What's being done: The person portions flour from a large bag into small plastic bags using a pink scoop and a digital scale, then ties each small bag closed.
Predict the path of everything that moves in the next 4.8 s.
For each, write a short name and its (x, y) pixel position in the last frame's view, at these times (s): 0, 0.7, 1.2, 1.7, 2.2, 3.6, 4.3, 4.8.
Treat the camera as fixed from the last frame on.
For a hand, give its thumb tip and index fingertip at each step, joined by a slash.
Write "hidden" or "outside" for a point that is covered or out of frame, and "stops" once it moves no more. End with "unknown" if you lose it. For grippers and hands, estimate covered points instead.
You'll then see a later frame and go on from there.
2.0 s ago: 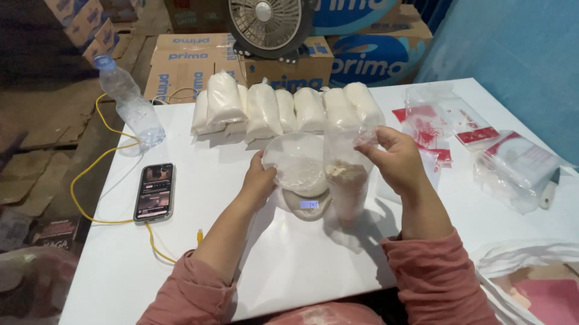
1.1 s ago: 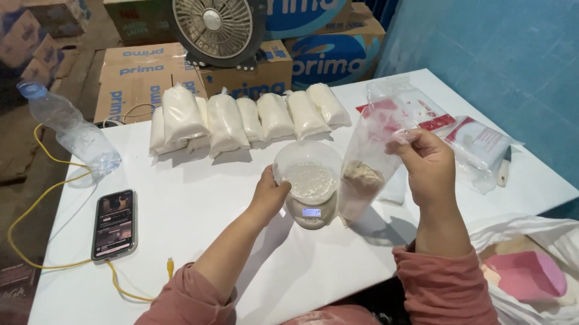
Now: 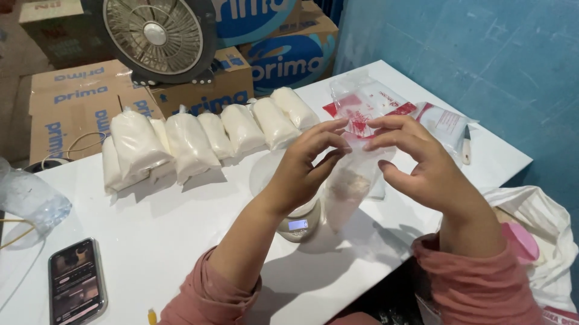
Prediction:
small clear plastic bag of flour: (348, 188) (343, 187) (354, 192) (371, 189) (369, 193) (368, 200) (363, 214) (363, 221)
left hand: (344, 154)/(350, 151) (333, 154)/(345, 147) (354, 159)/(353, 162) (365, 148)/(359, 156) (363, 157)/(366, 156) (371, 178)/(373, 156) (381, 211)/(385, 201) (378, 212)/(381, 209)
right hand: (381, 162)/(368, 146) (376, 178)/(361, 162) (397, 173)/(389, 165) (430, 175)/(428, 170) (429, 182)/(419, 171) (362, 207)/(358, 179) (365, 193)/(349, 207) (395, 170)/(368, 188)

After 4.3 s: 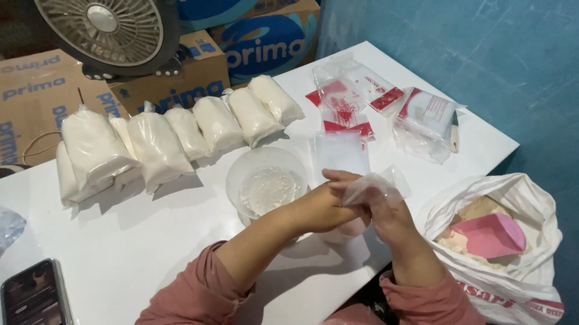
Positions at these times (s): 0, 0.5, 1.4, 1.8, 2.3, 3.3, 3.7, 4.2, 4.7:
small clear plastic bag of flour: (351, 219) (351, 227) (359, 219) (356, 225) (353, 224) (350, 231) stops
left hand: (370, 216)/(374, 201) (366, 215)/(370, 210) (377, 225)/(376, 215) (366, 212)/(368, 213) (368, 215)/(370, 213) (360, 226)/(370, 211) (371, 226)/(376, 208) (359, 214)/(369, 211) (363, 215)/(373, 217)
right hand: (353, 199)/(336, 213) (385, 173)/(355, 193) (385, 180)/(344, 192) (350, 201)/(340, 211) (370, 181)/(340, 186) (398, 187)/(367, 187) (374, 189)/(342, 205) (388, 172)/(363, 197) (385, 176)/(359, 181)

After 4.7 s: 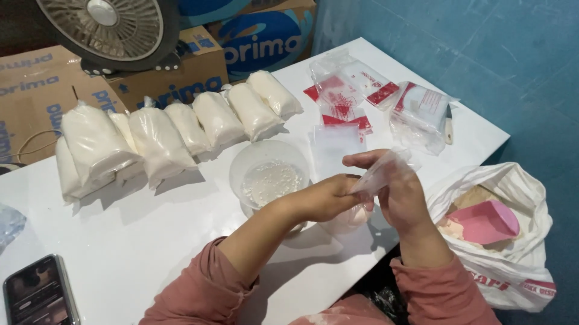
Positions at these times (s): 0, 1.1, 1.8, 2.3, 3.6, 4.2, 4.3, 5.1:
small clear plastic bag of flour: (351, 213) (346, 217) (349, 219) (345, 221) (341, 218) (339, 221) (343, 223) (347, 224)
left hand: (366, 199)/(375, 201) (366, 205)/(374, 205) (365, 209)/(370, 207) (362, 198)/(367, 207) (366, 188)/(371, 186) (363, 188)/(367, 184) (365, 191)/(369, 184) (367, 201)/(370, 198)
right hand: (387, 159)/(362, 166) (405, 165)/(379, 179) (384, 181)/(367, 192) (362, 216)/(353, 176) (377, 208)/(365, 180) (377, 215)/(369, 198) (377, 212)/(372, 206) (364, 197)/(365, 202)

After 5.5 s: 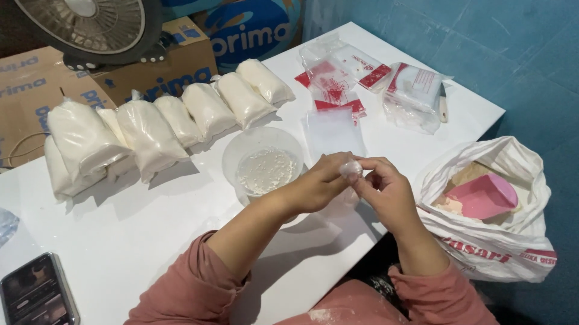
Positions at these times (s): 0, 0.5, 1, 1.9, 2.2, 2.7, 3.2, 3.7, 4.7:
small clear plastic bag of flour: (342, 200) (342, 201) (341, 203) (338, 211) (337, 215) (337, 210) (341, 212) (341, 214) (332, 206)
left hand: (358, 175)/(367, 170) (354, 193)/(366, 181) (361, 185)/(368, 181) (361, 182)/(367, 181) (356, 207)/(359, 189) (359, 177)/(372, 179) (365, 196)/(373, 186) (355, 198)/(359, 184) (335, 181)/(343, 171)
right hand: (354, 181)/(354, 166) (355, 182)/(367, 182) (380, 163)/(374, 172) (363, 182)/(357, 204) (356, 185)/(358, 203) (353, 185)/(356, 174) (355, 193)/(360, 186) (353, 189)/(361, 188) (344, 192)/(349, 191)

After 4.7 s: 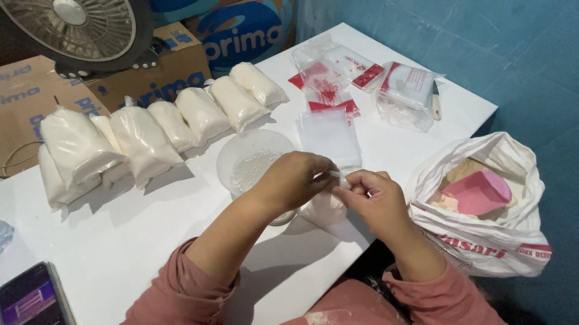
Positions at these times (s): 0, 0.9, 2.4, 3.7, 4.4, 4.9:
small clear plastic bag of flour: (326, 206) (327, 212) (330, 212) (337, 215) (331, 215) (330, 215)
left hand: (328, 180)/(335, 171) (347, 171)/(344, 172) (340, 181)/(344, 175) (347, 183)/(350, 174) (342, 185)/(349, 173) (344, 180)/(347, 142)
right hand: (337, 192)/(343, 190) (339, 195)/(348, 198) (351, 186)/(345, 182) (352, 191)/(352, 182) (350, 191)/(350, 186) (353, 182)/(349, 178)

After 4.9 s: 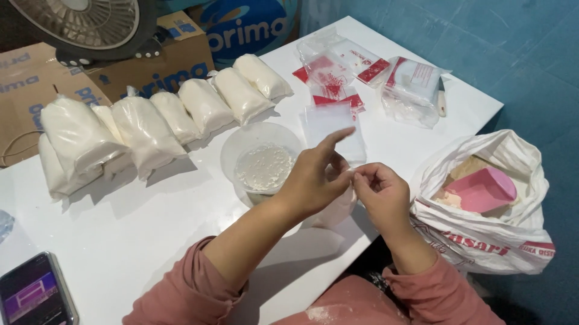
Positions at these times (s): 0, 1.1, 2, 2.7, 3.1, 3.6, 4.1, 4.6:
left hand: (349, 176)/(353, 137) (346, 177)/(332, 120) (346, 179)/(339, 126) (350, 182)/(339, 137) (350, 182)/(351, 145) (344, 187)/(344, 186) (351, 189)/(346, 184) (353, 187)/(359, 182)
right hand: (357, 179)/(353, 174) (348, 180)/(348, 176) (351, 183)/(351, 184) (353, 186)/(353, 188) (350, 189)/(351, 193) (354, 186)/(358, 185) (365, 180)/(368, 178) (360, 187)/(365, 193)

